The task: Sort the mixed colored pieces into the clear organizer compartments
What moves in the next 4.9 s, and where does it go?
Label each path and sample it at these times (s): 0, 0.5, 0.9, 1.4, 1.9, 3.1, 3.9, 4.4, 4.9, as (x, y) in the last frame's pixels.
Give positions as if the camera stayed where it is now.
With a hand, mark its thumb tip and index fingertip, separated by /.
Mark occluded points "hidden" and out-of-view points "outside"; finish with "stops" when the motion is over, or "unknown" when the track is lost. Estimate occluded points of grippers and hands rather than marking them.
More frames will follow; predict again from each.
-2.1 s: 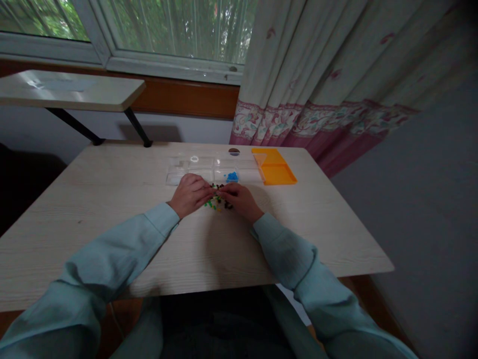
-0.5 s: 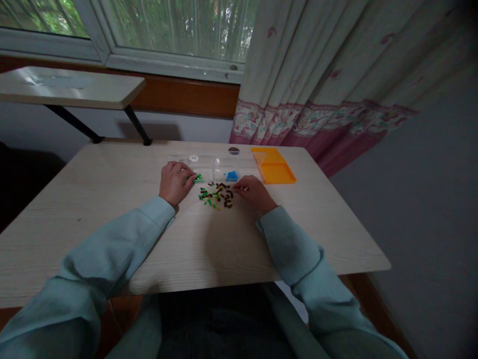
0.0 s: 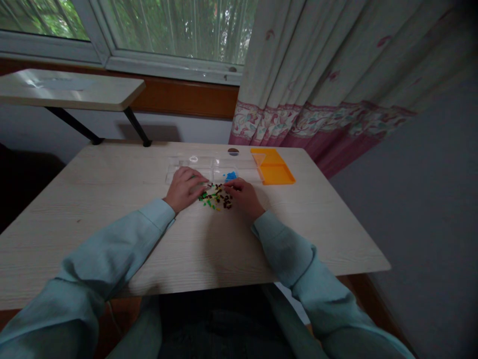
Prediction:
small green piece: (224, 186) (215, 189) (214, 189) (196, 176) hidden hidden hidden hidden hidden
small green piece: hidden hidden hidden hidden (221, 194) (222, 187) (203, 180) (199, 176) hidden
left hand: (206, 187)/(208, 181) (212, 196)/(216, 189) (210, 194)/(215, 189) (194, 174)/(194, 173) (195, 175)/(195, 174) (198, 178)/(203, 174) (202, 182)/(202, 179) (198, 175)/(197, 175) (199, 176)/(198, 176)
right hand: (224, 187)/(223, 187) (218, 191)/(216, 193) (218, 191)/(216, 193) (221, 198)/(219, 197) (224, 198)/(220, 196) (222, 189)/(222, 189) (217, 204)/(214, 200) (219, 199)/(215, 198) (216, 202)/(213, 198)

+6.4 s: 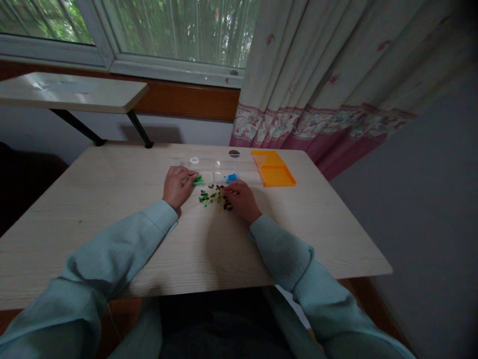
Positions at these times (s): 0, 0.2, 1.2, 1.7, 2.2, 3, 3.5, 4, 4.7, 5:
small green piece: (223, 189) (227, 186) (216, 190) (197, 177) hidden hidden hidden hidden hidden hidden
small green piece: hidden hidden hidden hidden (222, 196) (224, 189) (216, 191) (205, 182) (198, 178) hidden
left hand: (196, 176)/(197, 175) (195, 175)/(198, 172) (214, 195)/(217, 188) (197, 178)/(197, 176) (197, 177)/(195, 177) (201, 182)/(205, 178) (213, 196)/(216, 190) (203, 184)/(203, 182) (198, 177)/(197, 178) (197, 177)/(197, 177)
right hand: (223, 191)/(222, 191) (227, 186)/(226, 187) (218, 191)/(217, 194) (224, 199)/(222, 199) (222, 199)/(222, 201) (224, 190)/(223, 190) (220, 193)/(218, 195) (225, 191)/(223, 191) (216, 202)/(212, 201) (215, 203)/(213, 201)

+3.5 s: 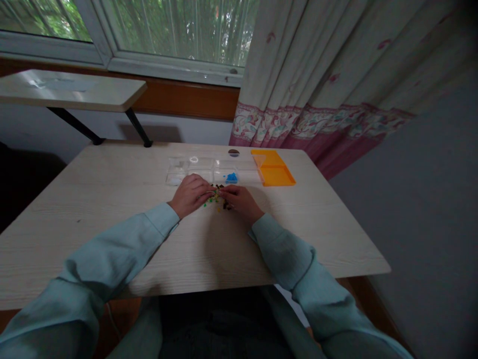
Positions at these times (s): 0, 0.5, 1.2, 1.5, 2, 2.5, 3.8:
small green piece: (216, 190) (205, 182) (198, 178) hidden hidden hidden hidden
small green piece: hidden hidden hidden (211, 199) (214, 195) (219, 188) (214, 187)
left hand: (213, 195)/(216, 190) (203, 183)/(202, 181) (198, 177)/(196, 178) (197, 177)/(196, 176) (195, 176)/(197, 174) (201, 182)/(205, 178) (213, 190)/(213, 186)
right hand: (219, 193)/(218, 195) (224, 190)/(223, 190) (215, 202)/(211, 201) (214, 202)/(212, 200) (216, 198)/(215, 198) (220, 191)/(219, 190) (217, 191)/(212, 187)

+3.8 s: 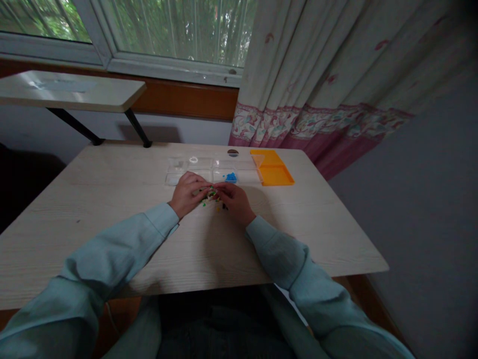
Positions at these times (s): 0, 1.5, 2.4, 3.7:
small green piece: (213, 186) (194, 175) hidden hidden
left hand: (212, 189)/(212, 186) (193, 175)/(195, 173) (197, 178)/(200, 177) (198, 179)/(200, 178)
right hand: (216, 191)/(211, 187) (219, 194)/(217, 195) (208, 202)/(204, 198) (220, 193)/(220, 193)

